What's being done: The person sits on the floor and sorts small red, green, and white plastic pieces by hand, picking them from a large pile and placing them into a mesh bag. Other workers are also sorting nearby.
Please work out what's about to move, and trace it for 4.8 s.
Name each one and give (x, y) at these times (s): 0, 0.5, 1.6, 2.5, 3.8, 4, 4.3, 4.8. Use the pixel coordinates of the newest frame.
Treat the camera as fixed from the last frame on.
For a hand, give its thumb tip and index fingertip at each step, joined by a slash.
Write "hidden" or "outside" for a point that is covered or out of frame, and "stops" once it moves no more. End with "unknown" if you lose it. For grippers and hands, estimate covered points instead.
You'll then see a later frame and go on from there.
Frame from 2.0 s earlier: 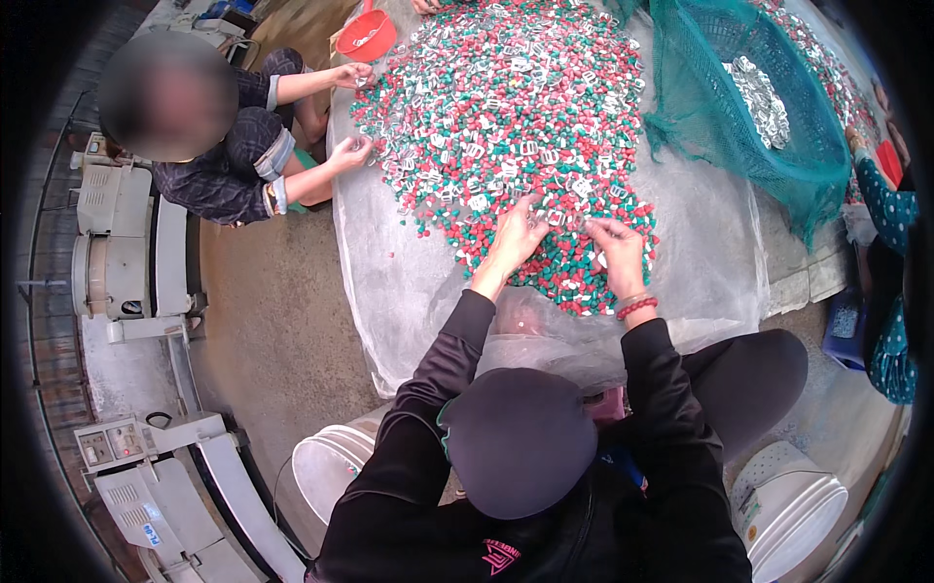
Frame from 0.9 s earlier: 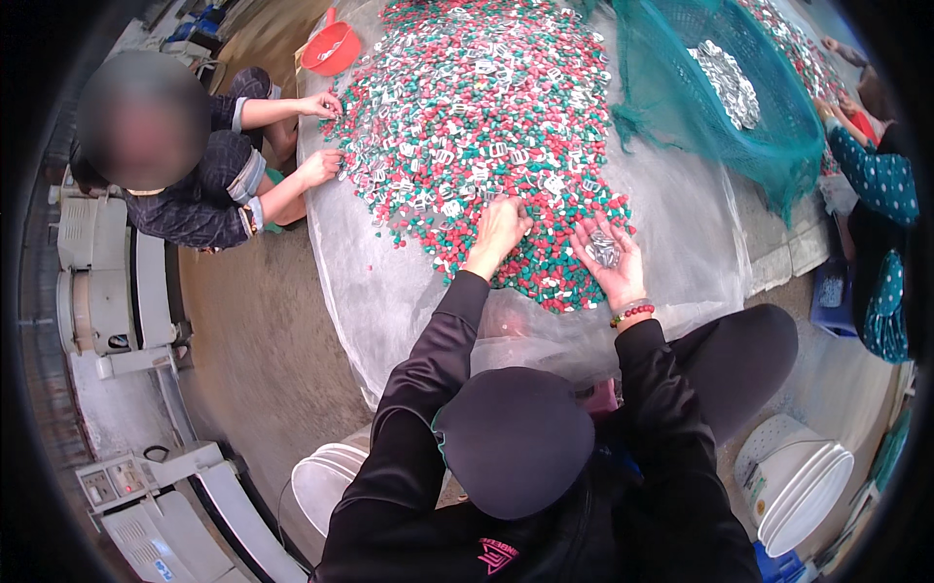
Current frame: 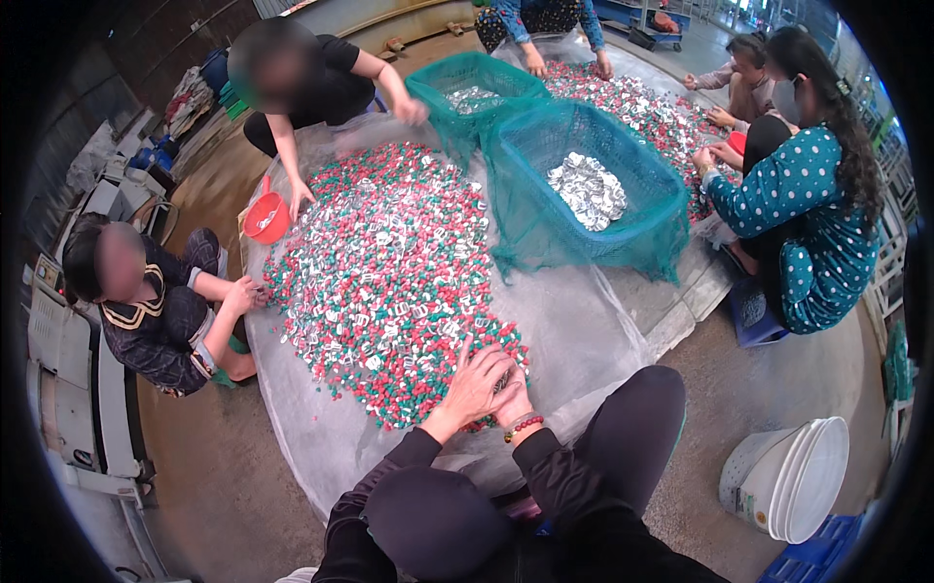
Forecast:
handful of silver metal buckles: (501, 380) (581, 198) hidden hidden hidden hidden hidden hidden
handful of silver metal buckles: hidden hidden (419, 360) (432, 361) (403, 350) (419, 339) (448, 334) (393, 352)
handful of silver metal buckles: hidden hidden (476, 360) (500, 365) (512, 366) (514, 374) (507, 327) (513, 338)
left hand: (515, 381)/(512, 364) (400, 369)/(382, 343) (429, 361)/(424, 351) (439, 364)/(431, 362) (398, 337)/(402, 336) (420, 315)/(429, 313) (455, 336)/(455, 331) (375, 329)/(392, 334)
right hand: (510, 357)/(494, 352) (597, 215)/(600, 219) (469, 354)/(464, 349) (489, 372)/(498, 359) (509, 341)/(499, 343) (507, 346)/(497, 346) (494, 328)/(493, 316) (517, 322)/(514, 328)

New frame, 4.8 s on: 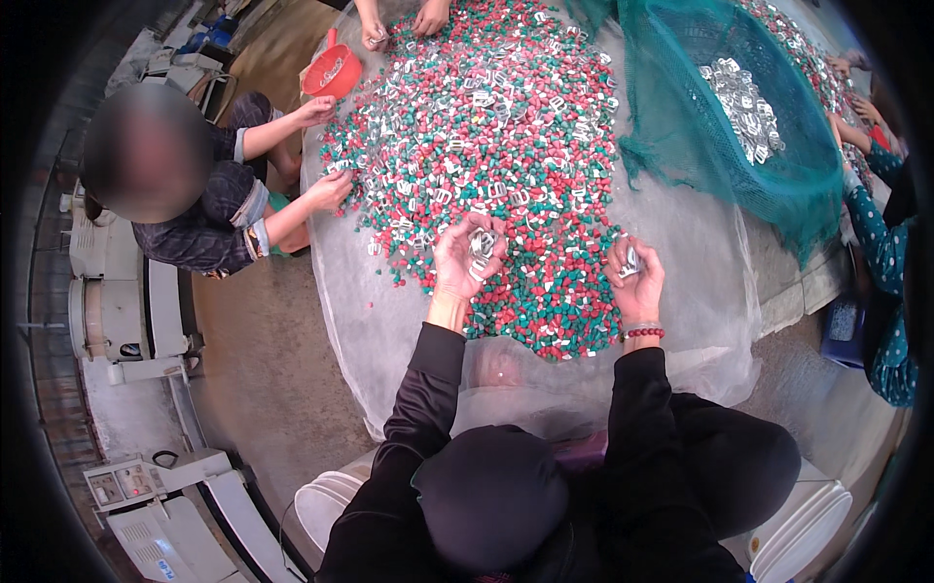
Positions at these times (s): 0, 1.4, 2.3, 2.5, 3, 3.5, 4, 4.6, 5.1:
left hand: (460, 218)/(482, 228) (355, 296)/(340, 267) (450, 273)/(420, 249) (468, 267)/(424, 231) (524, 262)/(516, 230) (502, 255)/(510, 242) (535, 253)/(519, 253) (500, 244)/(499, 231) (531, 280)/(517, 278)
right hand: (641, 245)/(634, 251) (762, 181)/(752, 183) (642, 212)/(651, 166) (557, 219)/(562, 158) (536, 257)/(533, 230) (570, 262)/(590, 209) (563, 263)/(567, 259) (593, 231)/(596, 221) (583, 239)/(582, 241)

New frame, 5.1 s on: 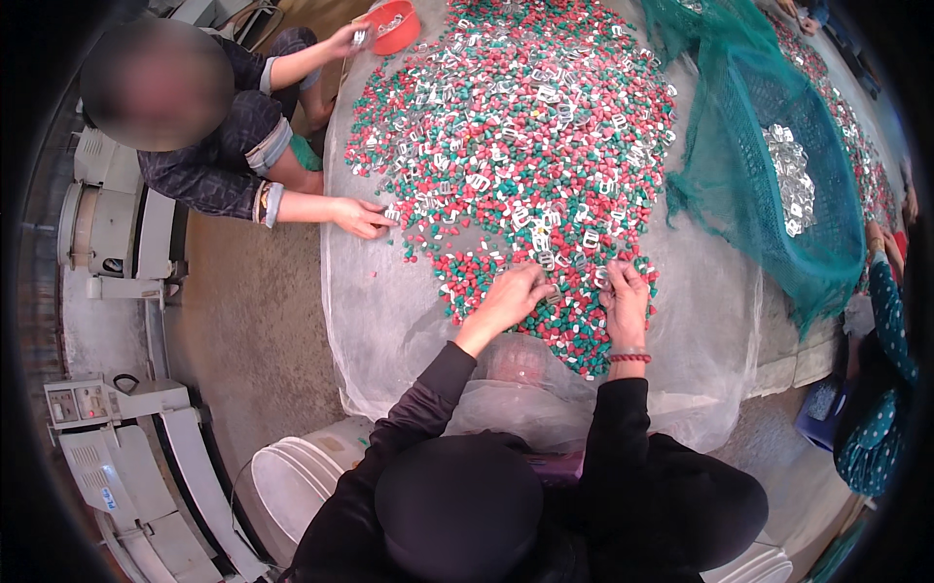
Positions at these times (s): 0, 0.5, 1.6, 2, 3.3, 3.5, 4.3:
handful of silver metal buckles: (543, 286) (533, 244) (478, 270) (501, 254) (522, 232) (531, 233) (508, 217)
handful of silver metal buckles: (611, 284) (592, 262) (569, 290) (560, 294) (621, 294) (597, 282) (591, 277)
left hand: (550, 289)/(535, 284) (553, 244)/(536, 231) (476, 264)/(485, 245) (517, 251)/(515, 244) (539, 229)/(535, 223) (545, 237)/(531, 235) (524, 216)/(508, 220)
right hand: (612, 262)/(609, 264) (578, 260)/(593, 250) (553, 293)/(564, 282) (554, 294)/(560, 280) (629, 268)/(617, 268) (579, 266)/(576, 261) (566, 266)/(570, 264)

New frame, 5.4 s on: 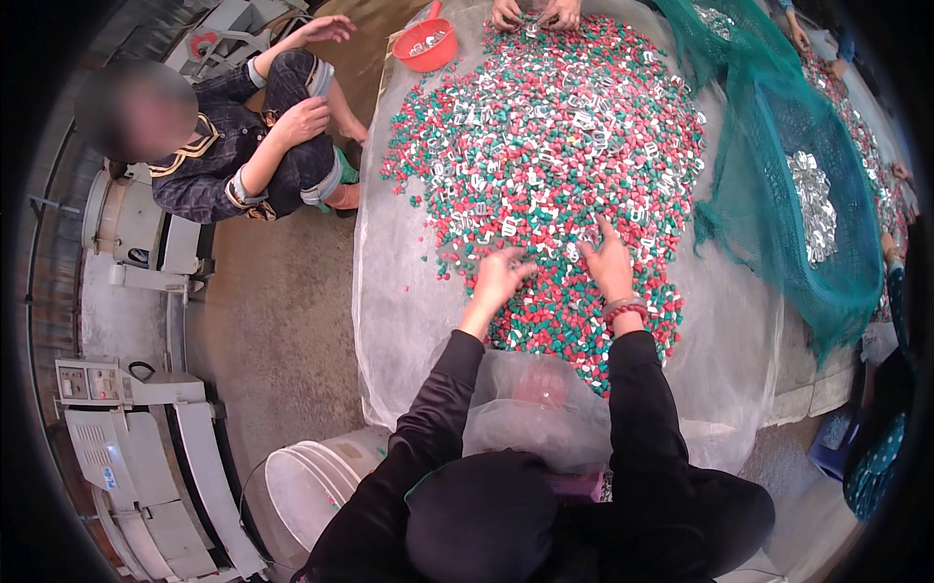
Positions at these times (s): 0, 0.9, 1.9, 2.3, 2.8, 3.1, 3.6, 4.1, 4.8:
handful of silver metal buckles: hidden (617, 302) (674, 277) (810, 208) hidden hidden hidden hidden hidden
handful of silver metal buckles: hidden hidden hidden hidden hidden (557, 271) (532, 274) (542, 275) (545, 251)
left hand: (533, 266)/(527, 255) (563, 259)/(557, 250) (610, 297)/(622, 280) (539, 267)/(530, 230) (570, 280)/(582, 264) (568, 272)/(573, 267) (546, 281)/(556, 247) (554, 272)/(562, 254) (556, 249)/(554, 245)
right hand: (582, 245)/(598, 222) (602, 279)/(610, 293) (703, 263)/(691, 247) (791, 221)/(779, 199) (600, 274)/(601, 258) (589, 278)/(589, 262) (645, 270)/(647, 259) (595, 279)/(606, 274) (659, 272)/(658, 268)

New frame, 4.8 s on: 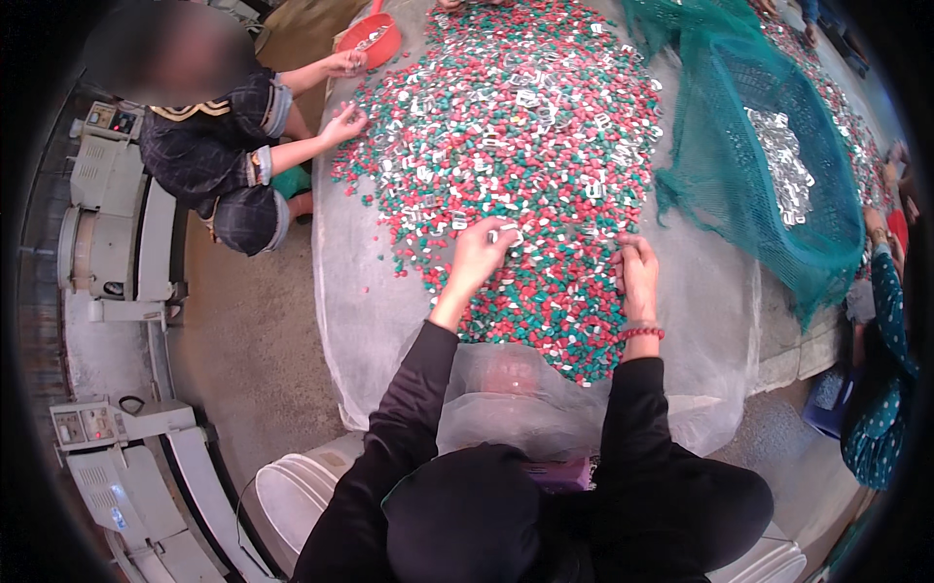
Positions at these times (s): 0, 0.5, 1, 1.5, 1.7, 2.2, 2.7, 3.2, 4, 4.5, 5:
handful of silver metal buckles: (499, 236) (443, 295) (627, 311) (769, 318) (820, 320) (825, 368) (776, 359) (806, 176) hidden hidden hidden
handful of silver metal buckles: hidden hidden hidden hidden hidden hidden hidden hidden hidden (519, 256) (499, 267)
left hand: (511, 233)/(509, 229) (445, 277)/(451, 267) (619, 285)/(619, 261) (822, 448)/(840, 426) (798, 502)/(819, 480) (658, 409)/(660, 399) (633, 467)/(645, 457) (476, 239)/(465, 231) (460, 240)/(434, 192) (534, 268)/(536, 235) (513, 269)/(517, 259)
right hand: (623, 246)/(621, 242) (575, 265)/(585, 259) (639, 292)/(634, 286) (835, 275)/(819, 265) (832, 288)/(813, 280) (844, 348)/(834, 335) (800, 336)/(789, 332) (791, 206)/(781, 174) (586, 222)/(594, 184) (570, 268)/(564, 250) (568, 284)/(609, 242)

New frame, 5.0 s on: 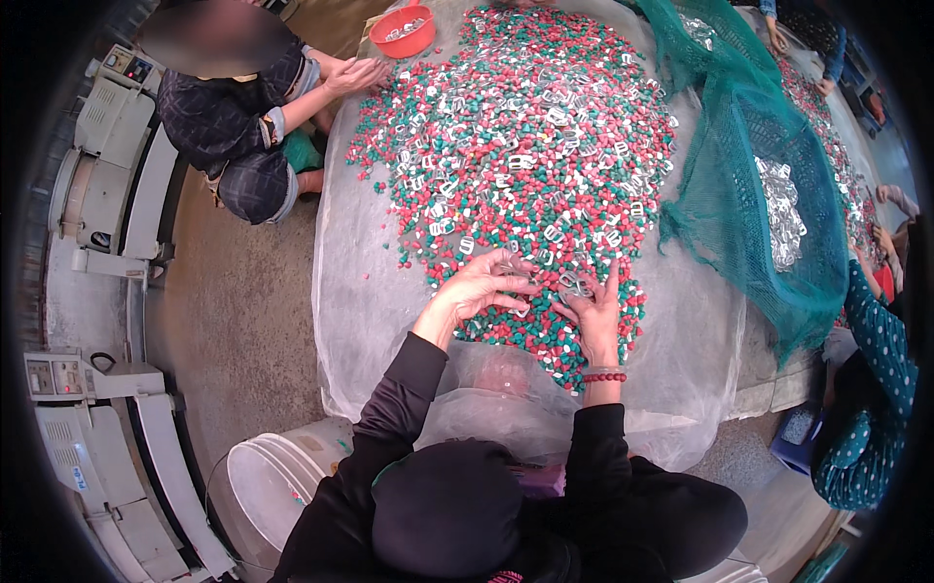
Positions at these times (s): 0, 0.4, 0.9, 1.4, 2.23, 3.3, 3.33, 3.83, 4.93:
handful of silver metal buckles: (508, 271) (511, 265) (501, 286) (521, 305) hidden (528, 264) (529, 263) (503, 264) (507, 253)
handful of silver metal buckles: (578, 286) (569, 296) (587, 292) (590, 291) (581, 302) (627, 305) (623, 300) (587, 286) (587, 274)
left hand: (521, 275)/(525, 266) (528, 273)/(519, 253) (517, 273)/(521, 262) (528, 322)/(517, 296) (572, 308)/(580, 288) (536, 263)/(529, 255) (537, 267)/(528, 254) (515, 258)/(509, 267) (522, 214)/(519, 235)
right hand: (570, 296)/(611, 262) (561, 303)/(608, 250) (585, 288)/(584, 267) (587, 293)/(589, 271) (579, 294)/(578, 284) (618, 290)/(619, 284) (613, 287)/(618, 279) (580, 281)/(587, 272) (594, 264)/(583, 273)

